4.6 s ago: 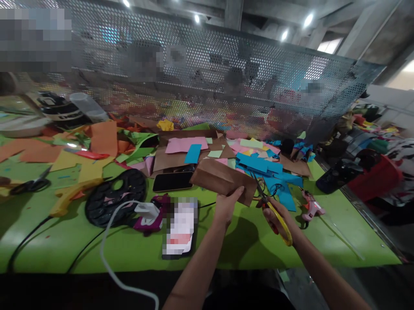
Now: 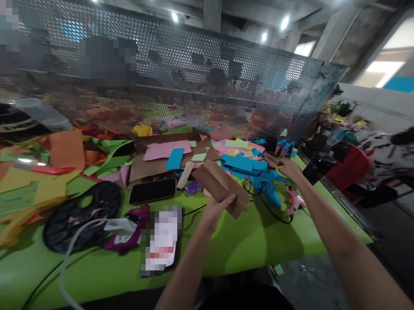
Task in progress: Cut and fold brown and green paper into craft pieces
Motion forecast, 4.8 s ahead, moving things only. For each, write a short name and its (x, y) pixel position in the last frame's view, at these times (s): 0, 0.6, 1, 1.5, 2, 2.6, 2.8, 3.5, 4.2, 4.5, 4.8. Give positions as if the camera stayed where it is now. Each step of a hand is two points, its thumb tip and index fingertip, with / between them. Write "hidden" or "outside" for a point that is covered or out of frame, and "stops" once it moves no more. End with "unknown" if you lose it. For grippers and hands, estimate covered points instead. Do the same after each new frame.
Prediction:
brown paper piece: (221, 186) (236, 195) (234, 196) (238, 184) (241, 185) (243, 190) (245, 190) (248, 204) (245, 198) (244, 205) (248, 202)
left hand: (235, 195)/(231, 189) (242, 202)/(240, 197) (231, 190)/(230, 189) (238, 196)/(239, 190) (243, 200)/(242, 193) (242, 201)/(243, 199) (242, 198)/(243, 195) (239, 203)/(241, 207) (238, 196)/(237, 194) (235, 203)/(237, 206) (237, 198)/(239, 197)
right hand: (275, 164)/(273, 158) (241, 194)/(239, 191) (248, 194)/(241, 179) (243, 195)/(240, 195) (243, 192)/(241, 193) (249, 189)/(250, 188) (250, 188)/(252, 189) (247, 191)/(248, 192) (252, 186)/(254, 187) (243, 196)/(241, 193) (249, 189)/(251, 190)

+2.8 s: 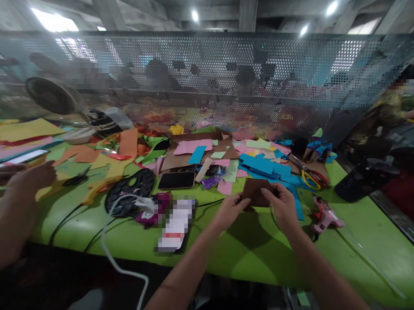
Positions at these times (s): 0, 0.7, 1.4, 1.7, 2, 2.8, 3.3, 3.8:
brown paper piece: (257, 192) (259, 207) (256, 200) (255, 208) (259, 205) (248, 198) (254, 199) (250, 189)
left hand: (252, 200)/(255, 197) (250, 205)/(252, 209) (248, 197)/(249, 195) (246, 204)/(248, 208) (248, 199)/(251, 198) (247, 197)/(250, 198) (243, 190)/(243, 193) (248, 195)/(246, 187)
right hand: (262, 190)/(266, 192) (259, 192)/(261, 194) (265, 188)/(268, 189) (254, 198)/(253, 194) (262, 191)/(264, 193) (257, 194)/(261, 194) (261, 190)/(265, 192) (258, 193)/(262, 195)

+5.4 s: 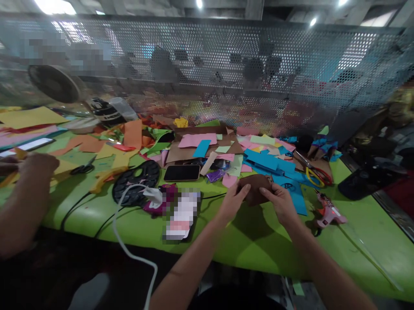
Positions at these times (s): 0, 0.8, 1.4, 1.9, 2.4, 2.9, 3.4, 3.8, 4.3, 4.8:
scissors with yellow and red handles: (311, 172) (311, 172) hidden hidden (286, 210) (284, 215) (283, 215) (283, 215) (284, 215) (289, 216)
right hand: (260, 189)/(257, 185) (278, 177)/(274, 178) unknown

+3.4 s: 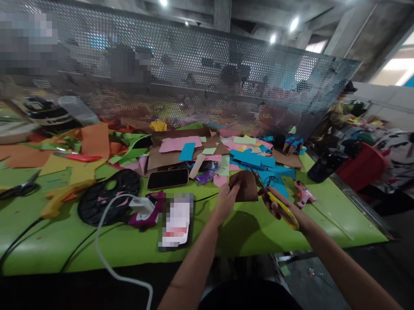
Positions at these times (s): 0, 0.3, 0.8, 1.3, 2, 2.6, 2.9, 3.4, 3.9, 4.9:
brown paper piece: (245, 186) (245, 186) (245, 186) (245, 188) (247, 191) (249, 197) (251, 199) (250, 201) (252, 206) (251, 209)
scissors with yellow and red handles: (274, 201) (274, 200) (274, 201) (278, 201) (283, 202) (294, 207) (297, 209) (295, 210) (292, 212) (291, 210)
left hand: (240, 181)/(243, 178) (241, 181)/(243, 179) (241, 181)/(243, 178) (242, 182)/(245, 182) (245, 184)/(248, 184) (248, 188)/(250, 191) (250, 191)/(251, 194) (250, 193)/(251, 195) (253, 197)/(255, 199) (255, 202)/(256, 202)

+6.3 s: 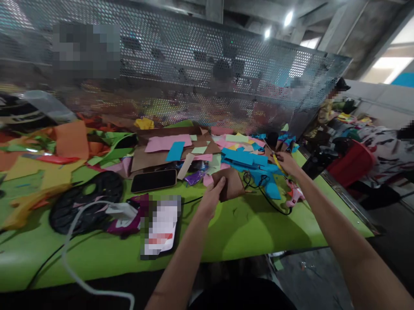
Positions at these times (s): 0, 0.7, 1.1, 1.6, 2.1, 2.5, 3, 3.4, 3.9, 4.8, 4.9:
brown paper piece: (229, 183) (236, 188) (236, 192) (225, 186) (227, 188) (227, 193) (228, 193) (226, 195) stops
scissors with yellow and red handles: (276, 161) (258, 175) (265, 179) (275, 231) (270, 231) (270, 231) (271, 234) (273, 234) (276, 241) stops
left hand: (226, 177)/(226, 177) (233, 192)/(230, 187) (238, 195)/(232, 192) (226, 190)/(218, 191) (228, 192)/(220, 192) (228, 197)/(222, 193) stops
right hand: (270, 160)/(270, 157) (247, 185)/(251, 171) (257, 189)/(257, 176) (281, 226)/(257, 229) (274, 225)/(257, 234) (273, 229)/(257, 230) (271, 233)/(260, 236) (277, 229)/(259, 234) (280, 236)/(262, 242) (275, 237)/(257, 242) (276, 237)/(257, 241)

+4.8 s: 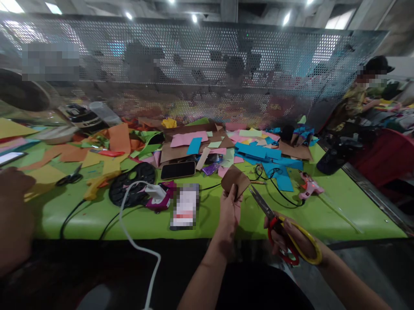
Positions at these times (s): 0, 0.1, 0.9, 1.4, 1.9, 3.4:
brown paper piece: (235, 182) (236, 182) (235, 182) (235, 182) (247, 188) (248, 192)
scissors with yellow and red handles: (279, 225) (279, 224) (276, 226) (275, 225) (279, 217) (277, 214)
left hand: (236, 184)/(232, 183) (237, 184)/(233, 183) (236, 184)/(232, 184) (237, 185)/(233, 184) (247, 191)/(243, 189) (249, 196)/(245, 192)
right hand: (281, 220)/(264, 224) (282, 220)/(264, 224) (281, 225)/(263, 225) (278, 224)/(262, 226) (284, 214)/(266, 217) (275, 206)/(265, 214)

